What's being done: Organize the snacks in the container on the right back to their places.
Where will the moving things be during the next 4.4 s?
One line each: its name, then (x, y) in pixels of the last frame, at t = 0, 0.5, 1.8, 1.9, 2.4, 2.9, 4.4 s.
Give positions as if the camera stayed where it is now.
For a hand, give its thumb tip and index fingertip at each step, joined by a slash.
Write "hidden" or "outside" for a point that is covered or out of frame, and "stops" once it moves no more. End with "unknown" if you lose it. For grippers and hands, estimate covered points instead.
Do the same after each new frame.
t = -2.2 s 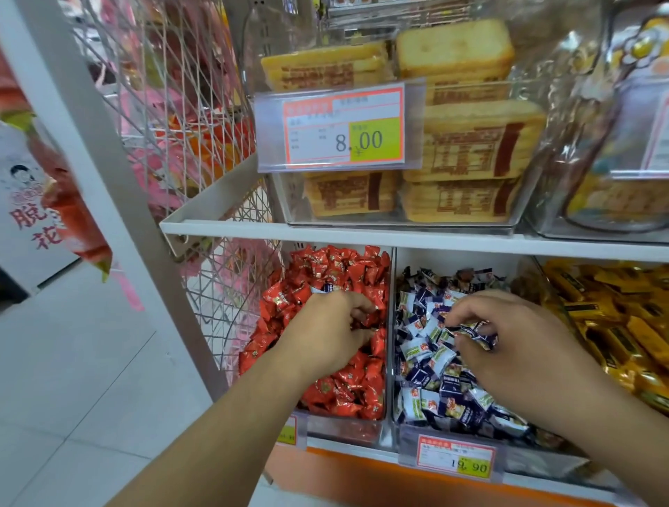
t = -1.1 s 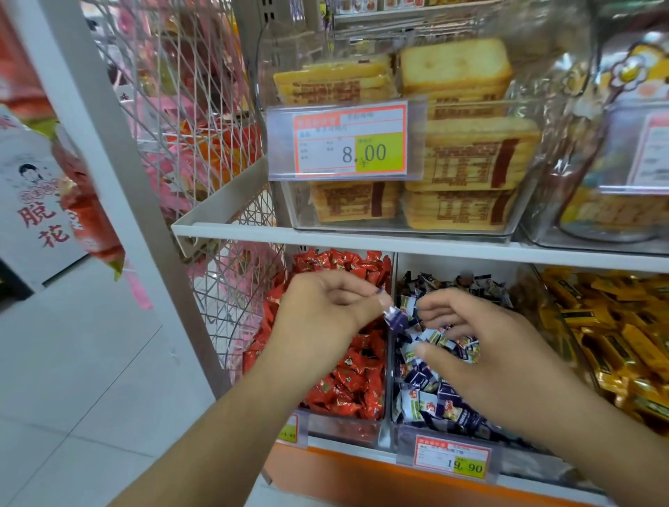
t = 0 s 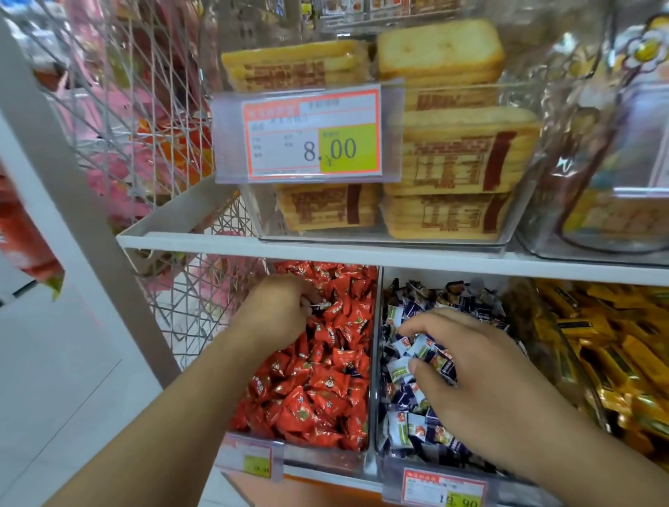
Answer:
blue and white wrapped candy: (319, 306) (319, 306) (302, 311) (301, 310) (406, 329) hidden hidden
left hand: (298, 296)/(315, 297) (305, 286)/(317, 282) (302, 314)/(309, 305) (303, 313)/(310, 306) (407, 331)/(392, 303) (361, 365)/(371, 326) (343, 360)/(356, 328)
right hand: (406, 352)/(394, 324) (412, 351)/(398, 325) (441, 349)/(432, 346) (441, 349)/(432, 345) (405, 344)/(407, 309) (447, 349)/(438, 313) (429, 361)/(419, 353)

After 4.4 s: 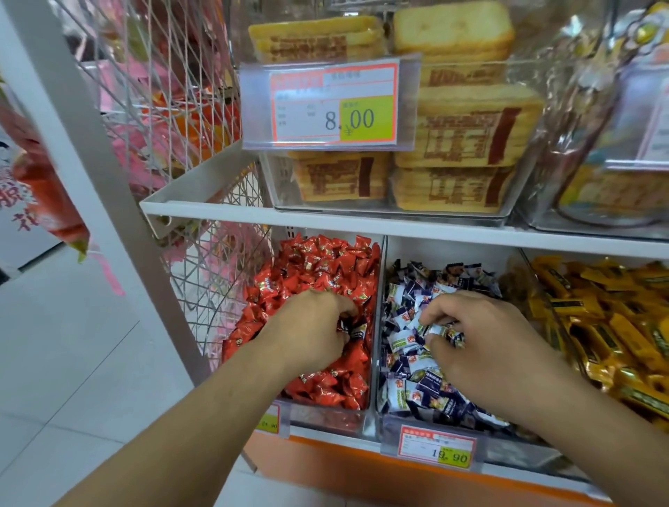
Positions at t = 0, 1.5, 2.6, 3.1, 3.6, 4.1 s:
blue and white wrapped candy: (353, 329) (365, 298) hidden hidden hidden hidden
blue and white wrapped candy: hidden hidden hidden hidden (358, 329) (407, 315)
left hand: (347, 331)/(359, 303) (355, 279)/(363, 268) (343, 298)/(354, 288) (349, 328)/(369, 313) (352, 315)/(357, 314) (396, 311)/(391, 311)
right hand: (428, 331)/(419, 323) (408, 325)/(405, 300) (437, 326)/(423, 321) (442, 326)/(428, 321) (437, 330)/(421, 324) (400, 325)/(399, 311)

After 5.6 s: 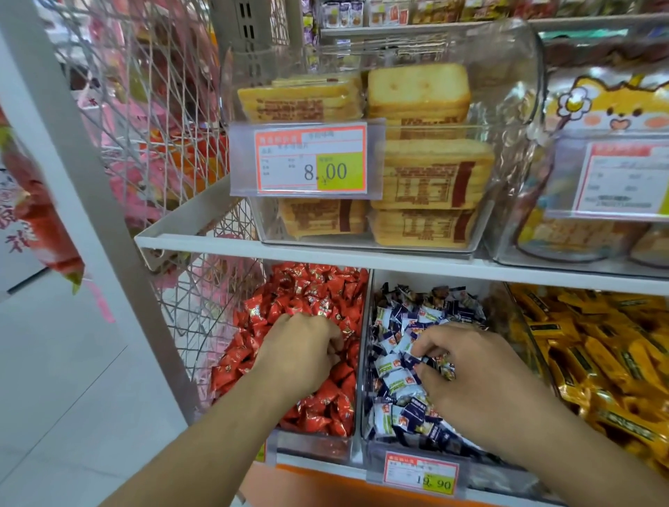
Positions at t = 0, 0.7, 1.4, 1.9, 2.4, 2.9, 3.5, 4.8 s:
left hand: (335, 350)/(345, 345) (359, 323)/(356, 323) (353, 373)/(357, 346) (323, 328)/(323, 328) (346, 358)/(355, 349) (329, 364)/(346, 360) (338, 367)/(344, 359) (340, 370)/(324, 314)
right hand: (417, 364)/(411, 361) (386, 354)/(385, 321) (427, 349)/(420, 345) (419, 359)/(408, 353) (421, 361)/(411, 357) (421, 369)/(412, 369) (422, 366)/(412, 367) (423, 360)/(418, 337)

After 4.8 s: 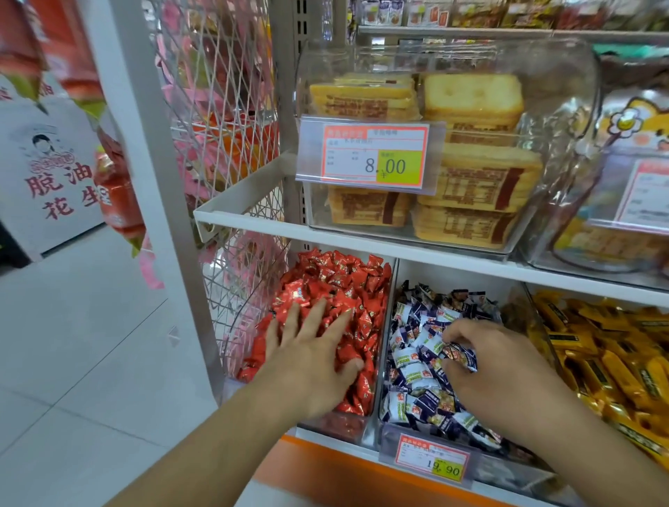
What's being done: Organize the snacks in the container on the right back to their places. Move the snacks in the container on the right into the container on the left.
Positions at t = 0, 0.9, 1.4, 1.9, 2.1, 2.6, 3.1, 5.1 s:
blue and white wrapped candy: hidden hidden (269, 320) (274, 307) (274, 309) (267, 312) (330, 298) hidden
left hand: (362, 355)/(350, 302) (281, 348)/(251, 276) (281, 377)/(248, 282) (278, 377)/(246, 282) (279, 377)/(247, 282) (277, 377)/(249, 283) (281, 378)/(247, 283) (265, 385)/(248, 293)
right hand: (442, 354)/(439, 332) (320, 318)/(313, 280) (296, 315)/(300, 299) (282, 316)/(269, 297) (285, 318)/(270, 301) (289, 314)/(283, 302) (354, 303)/(360, 295) (293, 320)/(289, 321)

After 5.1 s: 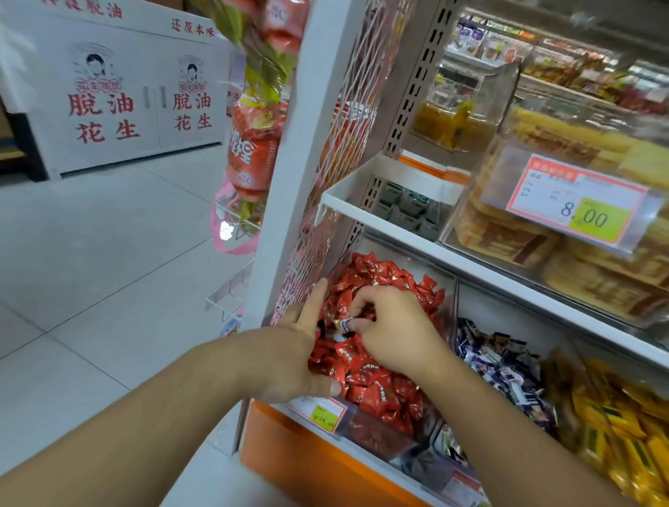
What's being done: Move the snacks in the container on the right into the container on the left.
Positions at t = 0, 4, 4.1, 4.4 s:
blue and white wrapped candy: hidden (326, 319) (329, 312) (376, 320)
right hand: (355, 323)/(355, 323) (340, 320)/(325, 315) (347, 308)/(336, 303) (392, 317)/(391, 312)

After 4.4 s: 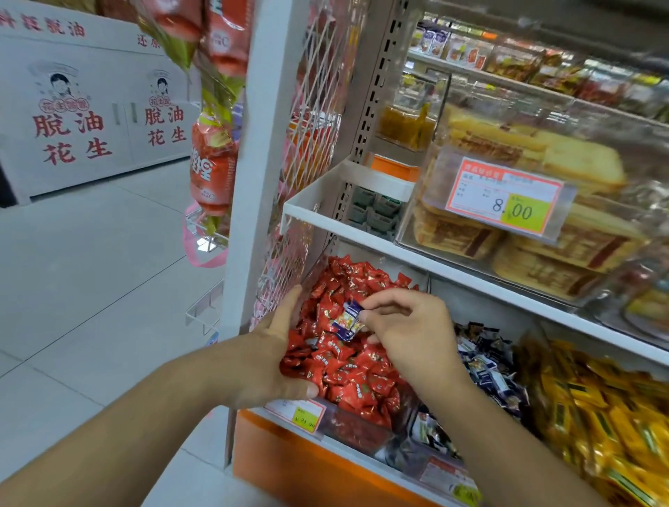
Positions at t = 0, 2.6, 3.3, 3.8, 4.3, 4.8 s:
blue and white wrapped candy: hidden (318, 309) (318, 309) (319, 313) (319, 316) (369, 314)
right hand: (365, 316)/(362, 311) (328, 335)/(321, 342) (471, 373)/(472, 366) (314, 324)/(307, 313) (315, 323)/(322, 309) (370, 324)/(365, 312)

